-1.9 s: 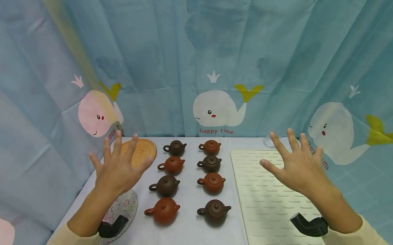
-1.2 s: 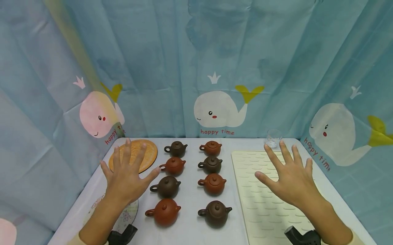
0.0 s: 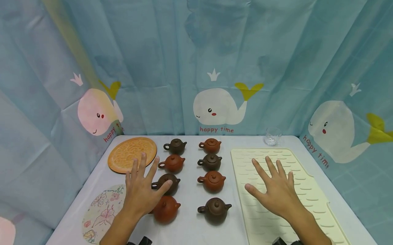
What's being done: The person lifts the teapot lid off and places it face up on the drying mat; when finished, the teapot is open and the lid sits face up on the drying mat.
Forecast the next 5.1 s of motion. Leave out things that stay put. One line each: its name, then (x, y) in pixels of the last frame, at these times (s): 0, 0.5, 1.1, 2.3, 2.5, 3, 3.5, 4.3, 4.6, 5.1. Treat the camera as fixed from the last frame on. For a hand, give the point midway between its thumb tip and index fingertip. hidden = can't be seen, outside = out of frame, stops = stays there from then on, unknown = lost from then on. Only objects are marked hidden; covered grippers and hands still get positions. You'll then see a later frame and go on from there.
left hand: (159, 170) (164, 175) (178, 185) (201, 203) (203, 204) (203, 206) stops
right hand: (247, 173) (243, 177) (237, 179) (229, 183) (229, 183) (227, 185) (223, 186) (218, 194) (214, 198) (210, 205)

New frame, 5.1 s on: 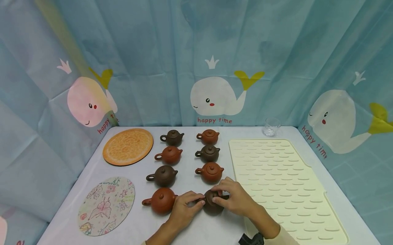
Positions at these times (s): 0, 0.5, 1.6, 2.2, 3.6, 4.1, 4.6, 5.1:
dark brown teapot lid: (214, 197) (214, 197) (217, 190) (222, 186) (228, 183) (231, 180) (229, 180) (232, 181)
right hand: (208, 198) (208, 198) (217, 190) (221, 180) (225, 178) (226, 182) (223, 179) (227, 181)

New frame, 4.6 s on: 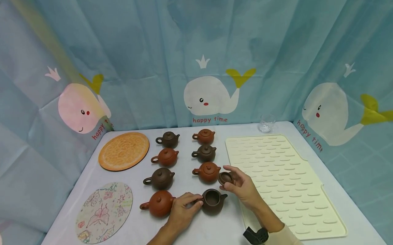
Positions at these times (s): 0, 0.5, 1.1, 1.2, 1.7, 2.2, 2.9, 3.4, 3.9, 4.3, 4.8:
dark brown teapot lid: (225, 179) (229, 180) (242, 176) (246, 175) (272, 169) (295, 169) (310, 169) (320, 181) (325, 194) (322, 199) (322, 199)
right hand: (220, 178) (223, 180) (238, 177) (241, 176) (269, 170) (292, 169) (308, 168) (317, 180) (321, 194) (320, 197) (319, 196)

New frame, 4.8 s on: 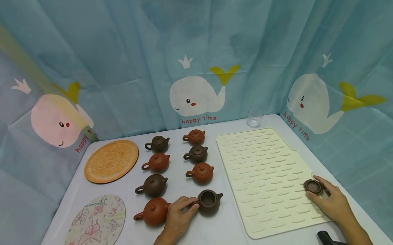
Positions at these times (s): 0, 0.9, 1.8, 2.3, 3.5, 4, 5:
left hand: (195, 205) (195, 204) (194, 204) (190, 199) (188, 172) (189, 168) (189, 169)
right hand: (310, 185) (320, 181) (310, 169) (298, 166) (253, 161) (236, 161) (213, 162)

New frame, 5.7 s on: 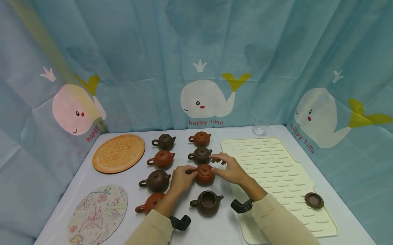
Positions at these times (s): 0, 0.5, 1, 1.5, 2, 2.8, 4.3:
right hand: (206, 165) (203, 166) (200, 169) (199, 171) (198, 171) (199, 171) (207, 169)

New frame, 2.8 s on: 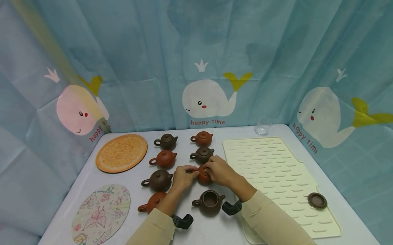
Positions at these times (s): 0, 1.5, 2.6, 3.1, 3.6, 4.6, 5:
red clay teapot lid: (206, 169) (213, 168) (220, 167) (227, 166) (237, 165) (271, 163) (288, 163)
right hand: (201, 171) (209, 169) (215, 170) (221, 166) (232, 166) (268, 162) (284, 163)

